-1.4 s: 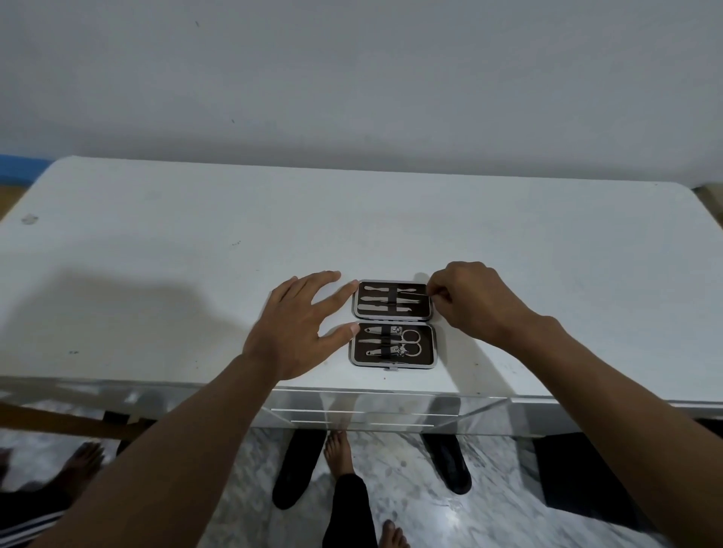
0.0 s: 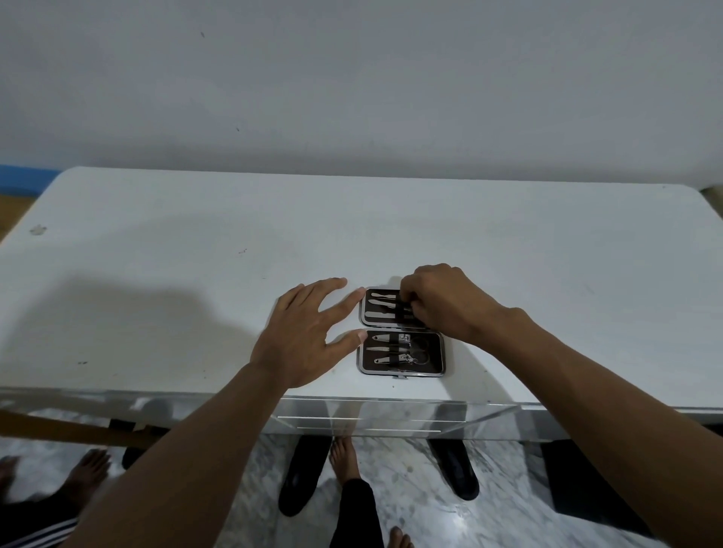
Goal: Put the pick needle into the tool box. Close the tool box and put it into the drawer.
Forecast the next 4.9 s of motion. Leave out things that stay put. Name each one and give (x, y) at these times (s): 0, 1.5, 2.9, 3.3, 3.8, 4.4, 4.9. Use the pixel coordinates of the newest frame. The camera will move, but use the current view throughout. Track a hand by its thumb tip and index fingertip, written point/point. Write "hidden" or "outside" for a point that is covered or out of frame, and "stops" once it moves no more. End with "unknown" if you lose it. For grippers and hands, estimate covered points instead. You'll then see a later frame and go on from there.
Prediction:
left hand: (359, 327)/(359, 286) (360, 329)/(357, 288) (362, 336)/(359, 304) (359, 333)/(362, 307) (365, 345)/(363, 321) (365, 334)/(363, 328) (362, 449)/(366, 431)
right hand: (420, 293)/(405, 295) (428, 305)/(419, 304) (445, 347)/(428, 316) (432, 331)/(428, 305) (426, 351)/(432, 329) (428, 346)/(427, 326) (419, 445)/(423, 425)

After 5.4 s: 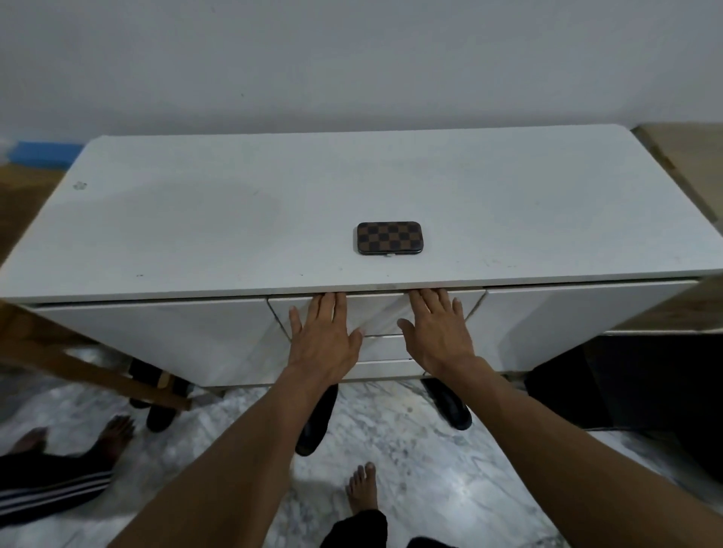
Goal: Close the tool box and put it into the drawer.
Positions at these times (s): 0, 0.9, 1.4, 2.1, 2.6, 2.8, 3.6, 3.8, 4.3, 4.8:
brown checkered manicure tool box: (390, 237) (390, 237) (390, 237) (390, 237) (385, 237) (385, 240) (398, 316) (397, 330) (392, 351) (388, 350)
white drawer: (376, 313) (384, 411) (387, 434) (379, 438) stops
left hand: (361, 324)/(339, 287) (370, 449)/(338, 403) (371, 470)/(339, 424) (349, 272)/(334, 243) (353, 277)/(335, 248) (354, 277)/(335, 249) (348, 305)/(334, 269) (349, 305)/(332, 268) (354, 309)/(330, 273) (351, 309)/(330, 274)
right hand: (401, 319)/(412, 285) (416, 447)/(433, 400) (421, 467)/(435, 431) (386, 263)/(400, 240) (374, 254)/(381, 221) (377, 254)/(383, 224) (393, 340)/(402, 310) (392, 355)/(397, 324) (389, 370)/(391, 343) (389, 366)/(387, 339)

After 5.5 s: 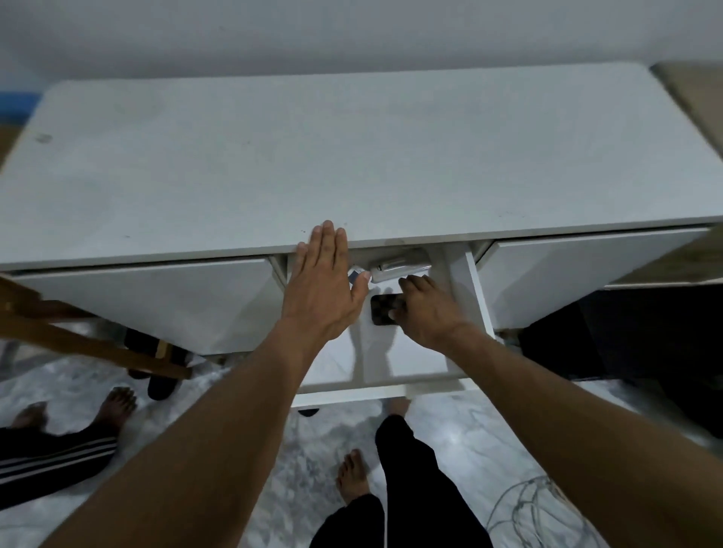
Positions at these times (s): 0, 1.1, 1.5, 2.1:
white drawer: (382, 394) (402, 399) (396, 353) (384, 279)
left hand: (364, 272)/(337, 229) (382, 451)/(352, 398) (373, 398)/(349, 346) (358, 307)/(340, 259)
right hand: (391, 310)/(403, 284) (440, 447)/(456, 387) (430, 396)/(443, 335) (424, 302)/(427, 253)

